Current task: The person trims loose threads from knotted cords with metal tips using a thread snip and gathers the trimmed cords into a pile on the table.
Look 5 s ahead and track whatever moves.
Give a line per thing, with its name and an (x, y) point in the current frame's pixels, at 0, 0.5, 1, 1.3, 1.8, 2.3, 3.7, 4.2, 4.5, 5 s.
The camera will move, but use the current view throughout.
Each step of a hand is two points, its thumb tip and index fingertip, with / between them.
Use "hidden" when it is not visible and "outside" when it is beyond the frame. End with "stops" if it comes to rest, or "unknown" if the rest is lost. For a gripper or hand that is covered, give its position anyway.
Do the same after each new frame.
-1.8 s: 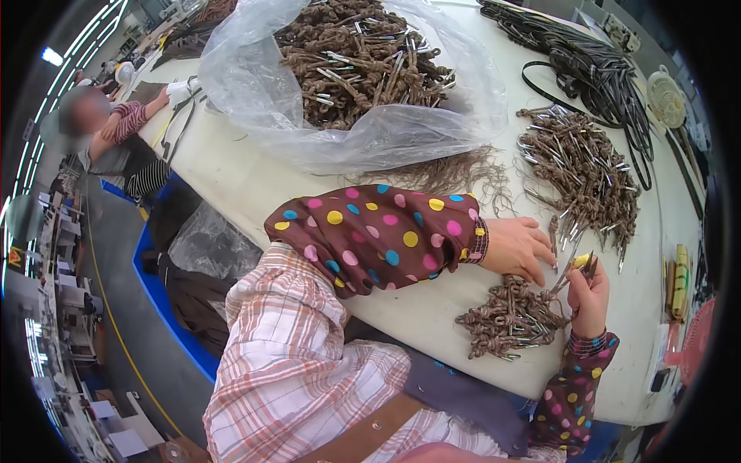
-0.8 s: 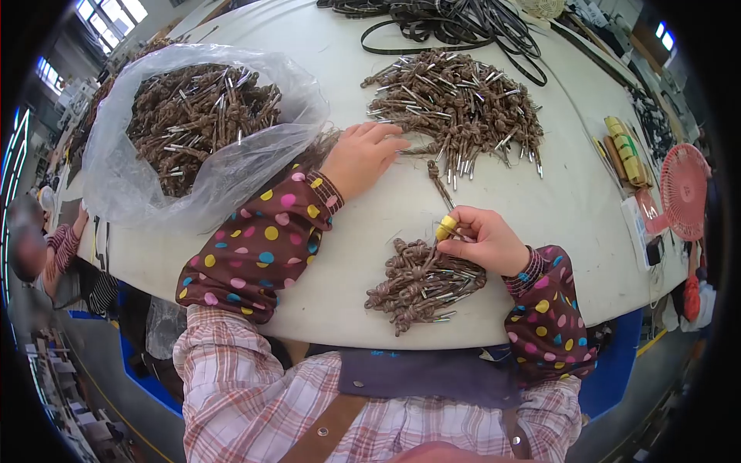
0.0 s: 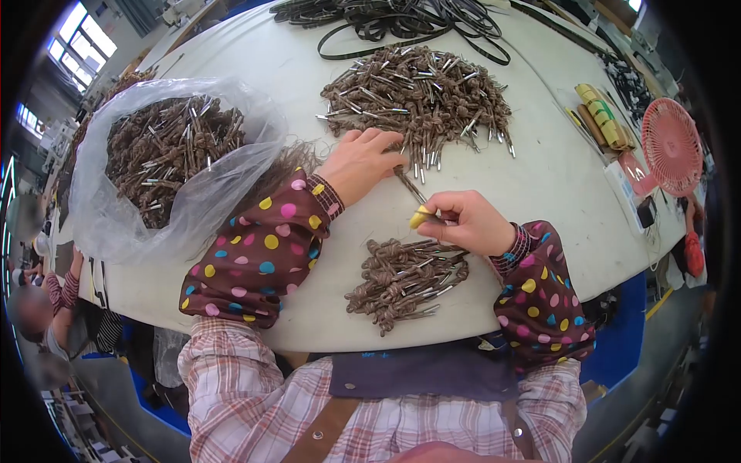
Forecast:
metal thread snip: (435, 216) (455, 182) (450, 186) (451, 188) (439, 184) (435, 188) (443, 179) (449, 181) (452, 182) (458, 184)
brown knotted cord with metal tips: (409, 185) (436, 199) (424, 182) (421, 182) (420, 185) (418, 191) (423, 185) (420, 190) (419, 193) (423, 183)
left hand: (387, 174)/(402, 158) (407, 179)/(421, 161) (404, 177)/(414, 165) (406, 177)/(408, 169) (409, 180)/(409, 175) (411, 183)/(412, 179) (407, 175)/(405, 171) (413, 186)/(410, 182) (413, 188)/(410, 182) (392, 158)/(387, 147)
right hand: (421, 230)/(424, 221) (436, 191)/(429, 185) (434, 196)/(439, 180) (430, 196)/(434, 180) (433, 193)/(454, 182) (432, 197)/(453, 189) (438, 189)/(454, 175) (431, 201)/(447, 196) (432, 200)/(449, 191) (446, 193)/(455, 181)

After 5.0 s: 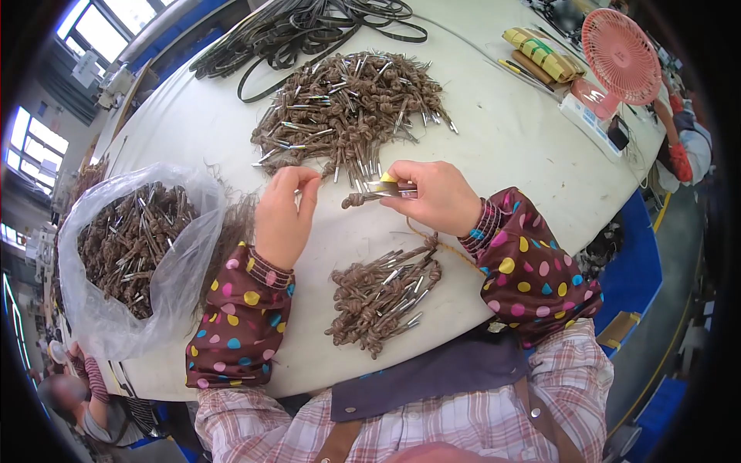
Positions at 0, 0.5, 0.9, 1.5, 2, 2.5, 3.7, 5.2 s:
metal thread snip: (396, 189) (390, 191) (378, 187) (399, 184) (400, 184) hidden (393, 213) (390, 196)
brown knotted cord with metal tips: (365, 198) (364, 205) (372, 200) (367, 207) (371, 224) (362, 211) (358, 217) (370, 228)
left hand: (321, 187)/(313, 178) (357, 221)/(361, 207) (357, 215)/(365, 200) (349, 213)/(355, 208) (357, 221)/(358, 222) (356, 209)/(359, 211) (357, 215)/(357, 215) (365, 227)/(374, 214)
right hand: (387, 203)/(393, 186) (376, 207)/(391, 195) (377, 204)/(391, 195) (378, 196)/(386, 201) (376, 201)/(378, 202) (389, 166)/(391, 157) (377, 228)/(392, 212) (374, 215)/(378, 208)

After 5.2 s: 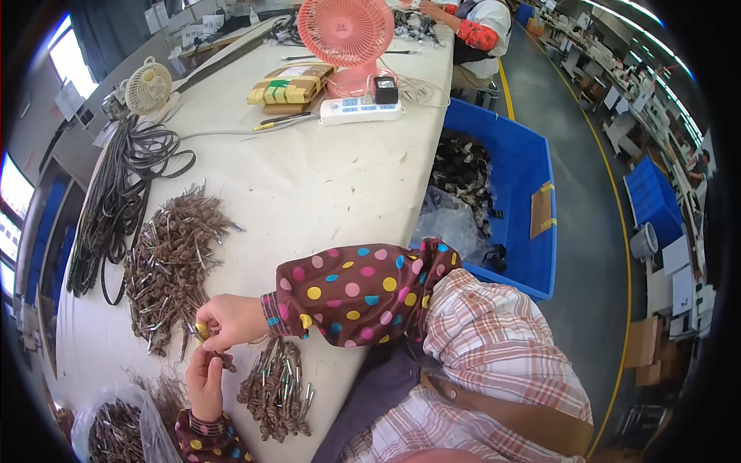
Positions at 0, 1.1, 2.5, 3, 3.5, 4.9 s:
metal thread snip: (211, 329) (206, 326) (200, 307) (204, 316) (210, 308) hidden
brown knotted cord with metal tips: (222, 355) (223, 353) (211, 341) (218, 347) (209, 336) (194, 340)
left hand: (217, 358)/(219, 343) (216, 354)/(222, 350) (208, 354)/(206, 347) (215, 350)/(213, 344) (189, 348)/(182, 341) (191, 350)/(194, 348)
right hand: (209, 349)/(212, 340) (209, 345)/(211, 329) (200, 332)/(198, 326) (205, 338)/(207, 328) (203, 329)/(206, 318) (190, 325)/(198, 305)

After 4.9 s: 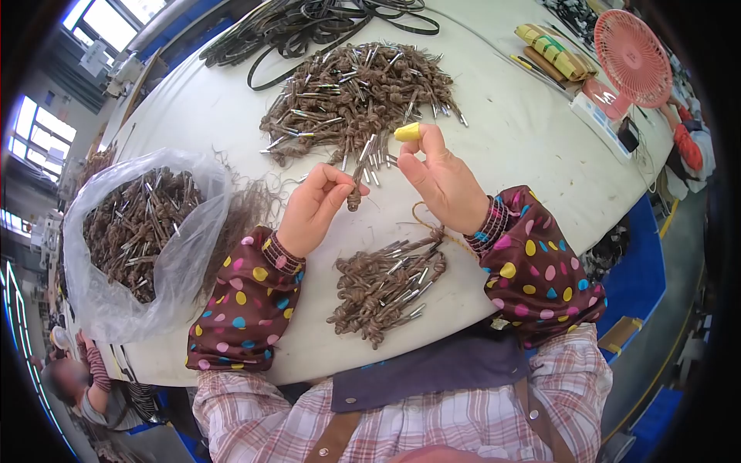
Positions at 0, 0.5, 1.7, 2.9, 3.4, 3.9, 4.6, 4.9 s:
metal thread snip: hidden (393, 193) (392, 198) (403, 175) (418, 149) (432, 128) (385, 266) (390, 206)
brown knotted cord with metal tips: (358, 179) (361, 183) (370, 191) (370, 186) (390, 159) (403, 137) (371, 277) hidden
brown knotted cord with metal tips: (332, 160) (332, 160) (332, 160) (332, 160) (332, 160) (332, 160) (305, 170) (330, 179)
left hand: (345, 187)/(349, 186) (352, 191)/(351, 188) (356, 196)/(354, 194) (371, 227)/(365, 196) (332, 192)/(336, 168) (347, 216)/(351, 200) (291, 188)/(300, 171) (316, 167)/(321, 159)
right hand: (391, 167)/(405, 153) (376, 200)/(392, 190) (377, 207)/(392, 197) (395, 191)/(384, 159) (403, 164)/(397, 137) (414, 145)/(410, 121) (389, 274)/(377, 259) (383, 223)/(379, 208)

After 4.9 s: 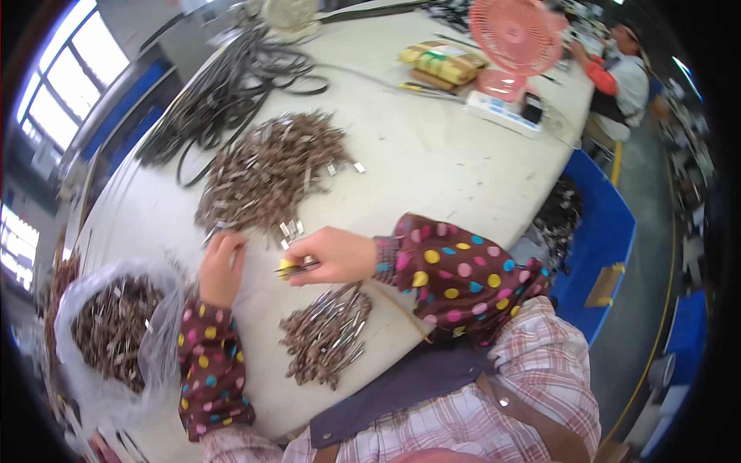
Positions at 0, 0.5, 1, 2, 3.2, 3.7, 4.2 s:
metal thread snip: (299, 267) (294, 244) (292, 244) (298, 243) (294, 243) stops
brown knotted cord with metal tips: (251, 260) (296, 264) (289, 252) (277, 248) (284, 250) stops
left hand: (241, 250)/(242, 243) (260, 254)/(259, 242) (258, 251)/(258, 247) (250, 247)/(248, 246) stops
right hand: (296, 284)/(292, 272) (288, 257)/(294, 245) (293, 260)/(296, 253) stops

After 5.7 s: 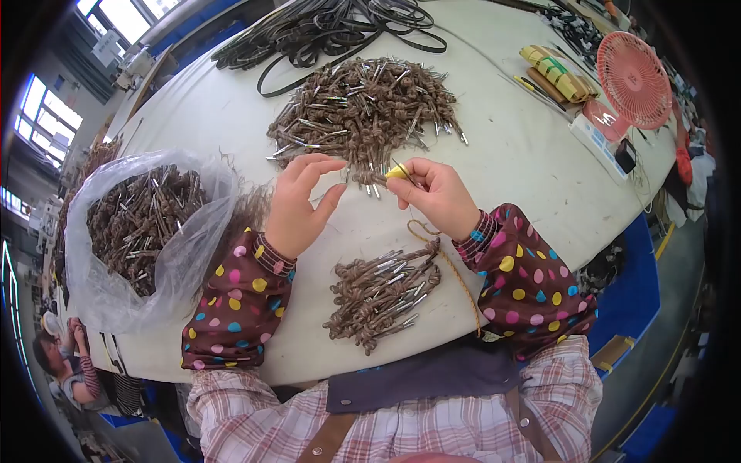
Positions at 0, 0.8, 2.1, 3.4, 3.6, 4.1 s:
metal thread snip: (409, 176) (400, 184) (399, 189) (382, 202) (384, 204) (393, 208)
brown knotted cord with metal tips: (373, 179) (377, 200) (371, 189) (377, 219) (378, 222) (378, 232)
left hand: (337, 185)/(340, 164) (347, 196)/(347, 191) (352, 198)/(356, 174) (354, 198)/(353, 194) (359, 202)/(358, 197) (366, 211)/(362, 207)
right hand: (390, 185)/(394, 188) (383, 198)/(400, 176) (383, 199)/(387, 191) (373, 212)/(387, 195) (374, 213)/(388, 200) (376, 216)/(390, 205)

